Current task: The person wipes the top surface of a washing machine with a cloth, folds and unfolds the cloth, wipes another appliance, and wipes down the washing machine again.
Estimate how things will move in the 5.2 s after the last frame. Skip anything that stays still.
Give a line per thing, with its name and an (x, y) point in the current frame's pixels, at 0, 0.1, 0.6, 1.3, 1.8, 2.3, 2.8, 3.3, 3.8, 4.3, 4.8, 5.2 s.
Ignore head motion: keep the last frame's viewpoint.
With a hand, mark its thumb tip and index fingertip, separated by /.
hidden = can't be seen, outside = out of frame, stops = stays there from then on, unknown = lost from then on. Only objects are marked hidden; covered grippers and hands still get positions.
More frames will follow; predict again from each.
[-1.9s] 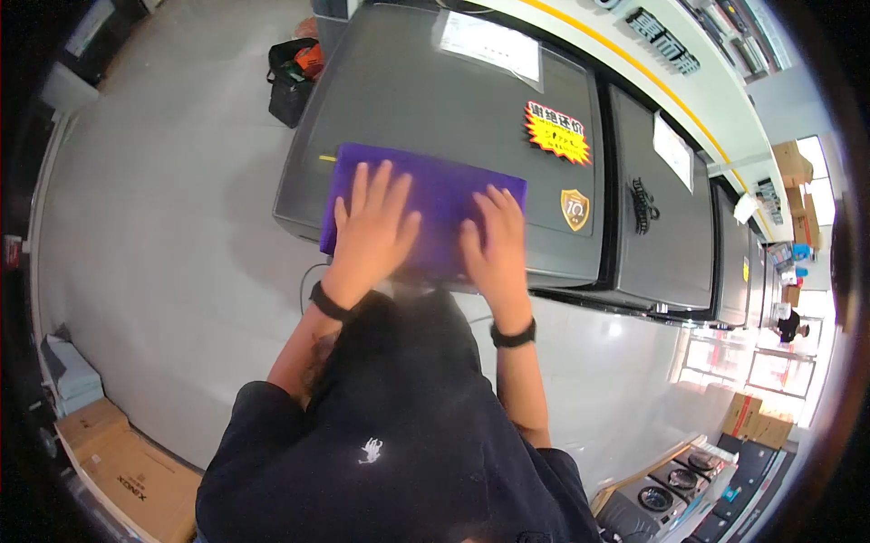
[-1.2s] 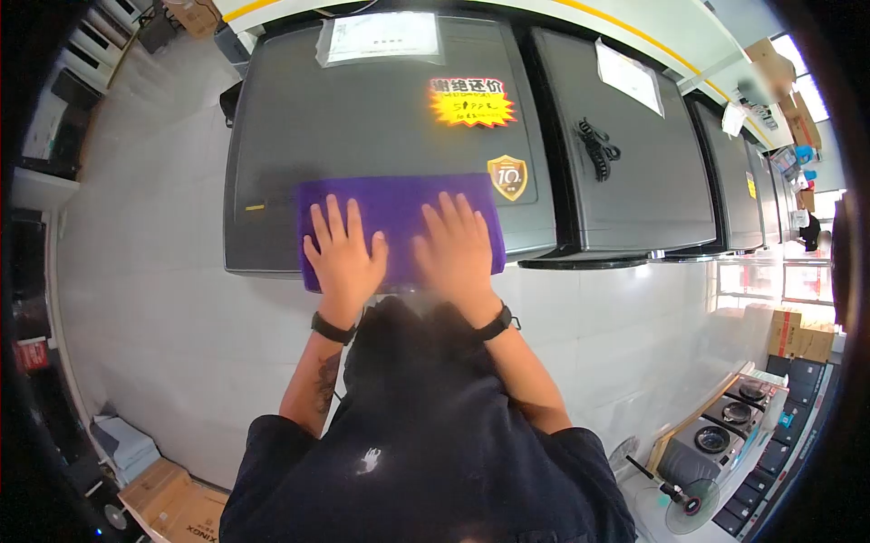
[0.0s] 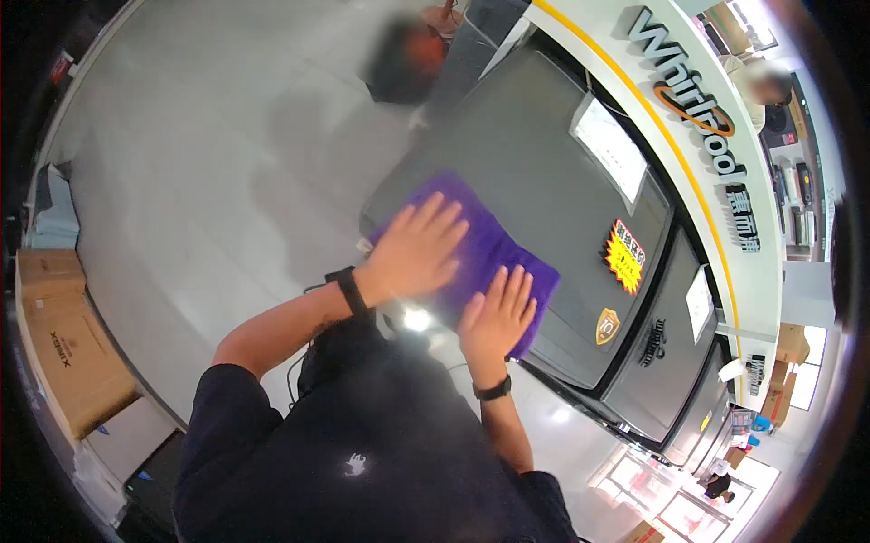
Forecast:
purple cloth: (470, 261) (440, 242) (494, 279) (436, 232) (520, 291) (460, 243) (444, 194) (519, 258) (464, 239) (464, 234) (471, 238) (468, 242)
left hand: (452, 263)/(462, 224) (425, 239)/(435, 201) (476, 296)/(490, 256) (414, 229)/(420, 184) (486, 312)/(504, 280) (444, 231)/(446, 207) (492, 169)/(499, 136) (482, 296)/(489, 259) (449, 220)/(450, 190) (470, 222)/(482, 187) (474, 208)/(489, 180) (437, 238)/(459, 205)
right hand: (476, 296)/(503, 269) (442, 273)/(466, 241) (506, 319)/(534, 300) (443, 258)/(472, 234) (538, 290)/(578, 264) (468, 269)/(493, 255) (446, 244)/(478, 224) (539, 242)/(562, 209) (486, 263)/(496, 253) (460, 255)/(483, 241) (483, 223)/(499, 205) (462, 249)/(481, 236)

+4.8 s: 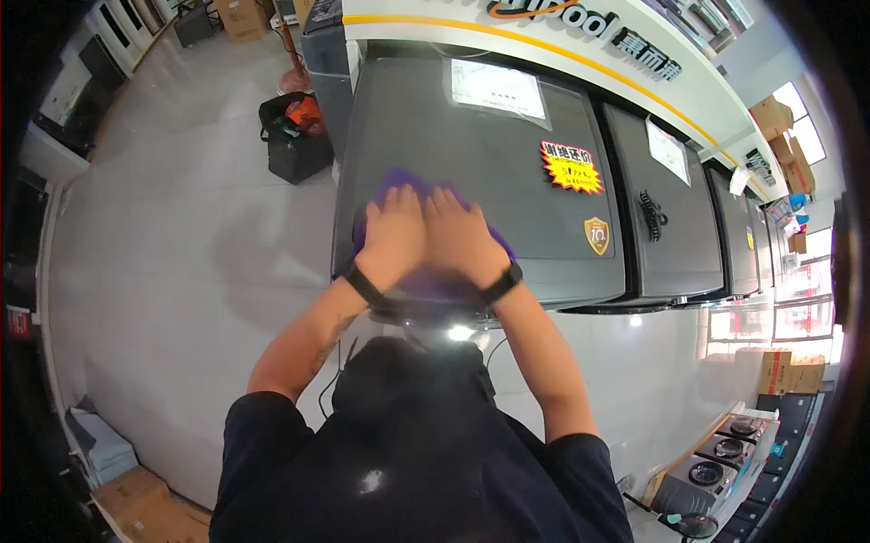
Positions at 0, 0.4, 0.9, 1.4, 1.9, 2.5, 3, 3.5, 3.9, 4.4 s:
purple cloth: (430, 251) (428, 257) (434, 216) (435, 182) (433, 255) (433, 180) (439, 210) (459, 295) (460, 278) (435, 185)
left hand: (414, 226)/(410, 195) (403, 271)/(401, 233) (420, 202)/(389, 182) (417, 177)/(405, 145) (420, 272)/(412, 228) (424, 177)/(412, 134) (426, 222)/(412, 175) (445, 306)/(430, 268) (452, 275)/(426, 223) (425, 179)/(407, 129)
right hand: (430, 233)/(432, 209) (426, 266)/(435, 245) (447, 216)/(486, 180) (457, 185)/(469, 128) (449, 265)/(450, 229) (450, 186)/(464, 134) (459, 227)/(466, 183) (477, 316)/(489, 269) (470, 265)/(479, 215) (463, 171)/(471, 123)

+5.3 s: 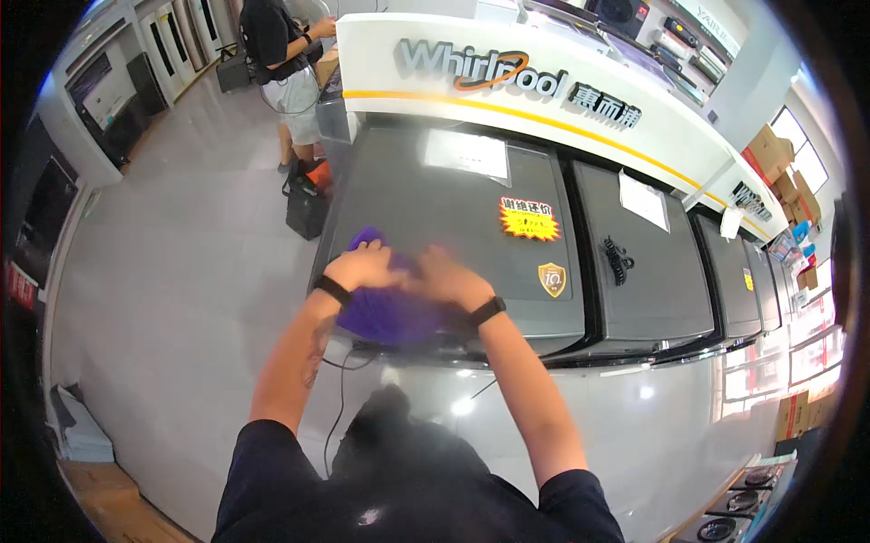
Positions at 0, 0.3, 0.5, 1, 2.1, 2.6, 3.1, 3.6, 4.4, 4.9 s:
purple cloth: (397, 296) (400, 292) (402, 268) (400, 225) (408, 279) (392, 236) (392, 227) (378, 255) (382, 219) (381, 234)
left hand: (397, 282)/(386, 257) (404, 253)/(382, 232) (404, 239)/(381, 205) (404, 196)/(389, 160) (405, 277)/(390, 230) (400, 192)/(390, 155) (400, 204)/(398, 162) (388, 248)/(392, 205) (404, 174)/(397, 140) (391, 221)/(386, 181)
right hand: (404, 290)/(421, 263) (407, 264)/(426, 240) (406, 241)/(437, 210) (403, 198)/(434, 177) (410, 257)/(426, 248) (404, 199)/(433, 199) (407, 203)/(432, 193) (397, 264)/(408, 259) (413, 187)/(440, 195) (402, 221)/(427, 222)

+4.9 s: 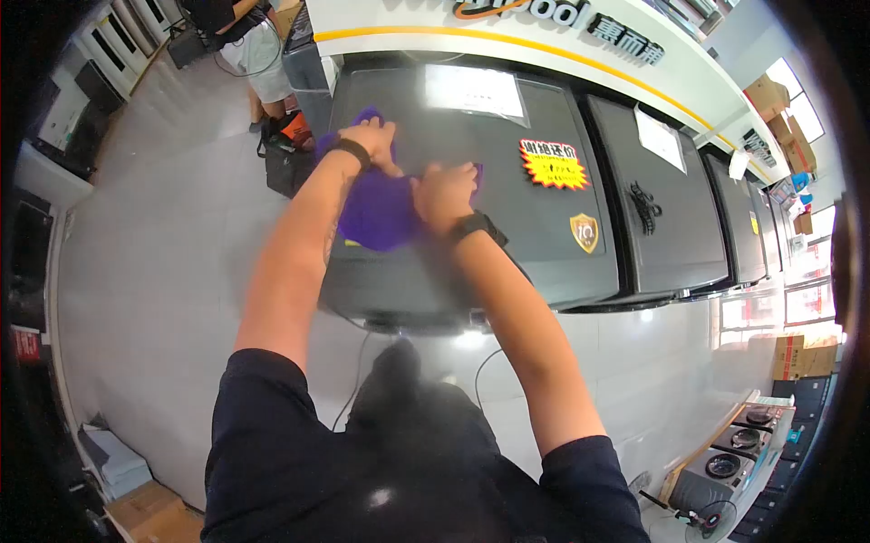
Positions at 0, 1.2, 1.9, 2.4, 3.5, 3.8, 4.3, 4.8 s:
purple cloth: (386, 195) (426, 294) (553, 277) (575, 272) (531, 270) (533, 275) (559, 264) (563, 264)
left hand: (396, 179)/(383, 132) (390, 284)/(367, 255) (545, 297)/(527, 258) (586, 281)/(575, 244) (524, 305)/(514, 265) (524, 309)/(515, 266) (550, 298)/(545, 260) (542, 297)/(541, 258)
right hand: (412, 178)/(440, 176) (449, 292)/(479, 257) (575, 279)/(585, 250) (602, 278)/(606, 251) (542, 247)/(553, 218) (546, 261)/(550, 233) (570, 244)/(576, 217) (583, 276)/(593, 248)

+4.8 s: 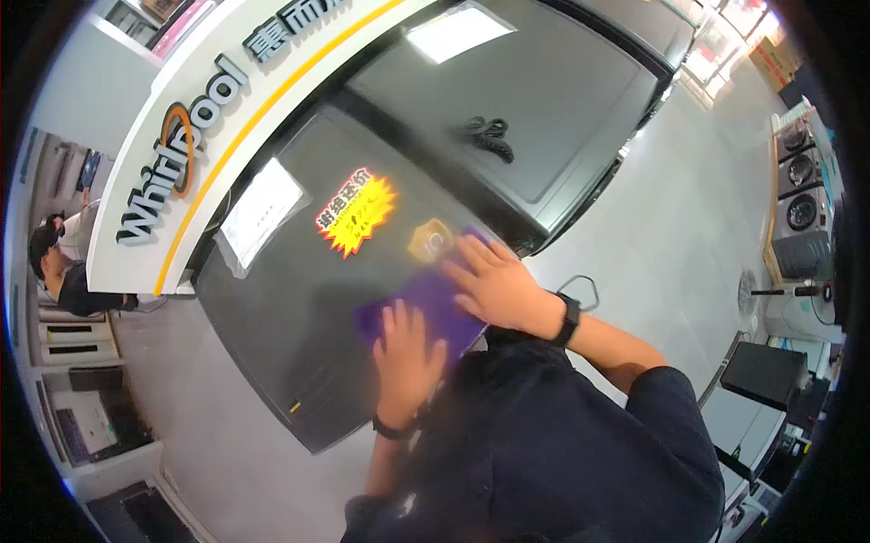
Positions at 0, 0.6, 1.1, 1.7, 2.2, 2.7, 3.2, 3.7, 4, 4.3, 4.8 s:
purple cloth: (432, 301) (428, 291) (422, 301) (416, 312) (444, 275) (449, 224) (447, 276) (350, 400) (356, 387) (395, 359) (382, 354)
left hand: (439, 343)/(412, 310) (444, 340)/(412, 309) (435, 354)/(402, 321) (437, 358)/(409, 328) (472, 332)/(455, 293) (508, 271)/(489, 229) (462, 317)/(429, 289) (325, 402)/(309, 395) (343, 395)/(314, 387) (398, 399)/(366, 380) (391, 379)/(355, 359)
right hand: (460, 294)/(447, 259) (423, 268)/(412, 237) (409, 264)/(402, 226) (407, 276)/(392, 246) (420, 244)/(415, 226) (412, 196)/(395, 185) (437, 242)/(426, 217) (373, 393)/(359, 367) (367, 359)/(368, 324) (398, 309)/(395, 271) (368, 304)/(364, 270)

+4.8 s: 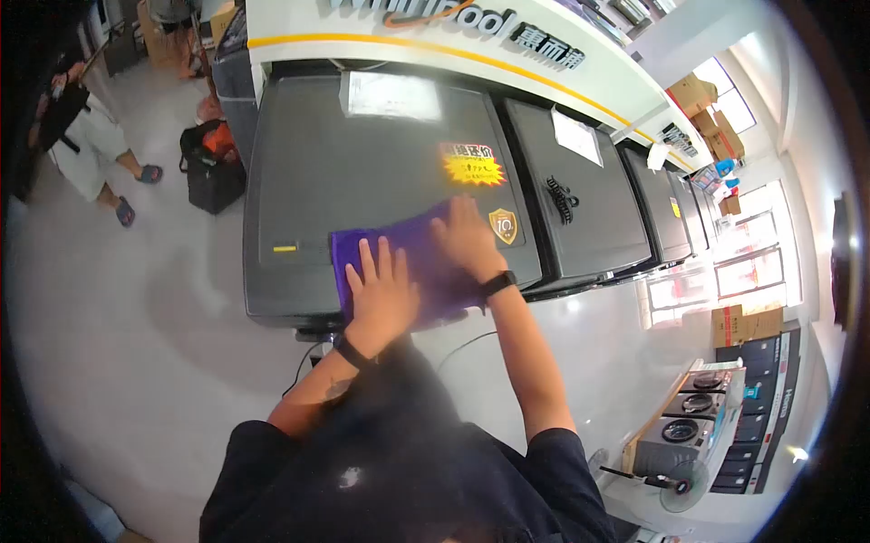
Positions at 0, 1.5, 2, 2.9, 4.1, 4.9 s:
purple cloth: (413, 266) (365, 254) (362, 250) (323, 257) (312, 302) (447, 279)
left hand: (412, 289)/(397, 250) (350, 288)/(333, 251) (353, 298)/(336, 259) (290, 289)/(266, 259) (282, 311)/(254, 292) (419, 287)/(400, 257)
right hand: (432, 223)/(450, 200) (365, 183)/(391, 158) (312, 187)/(330, 167) (292, 200)/(306, 181) (340, 312)/(350, 274) (477, 269)/(496, 246)

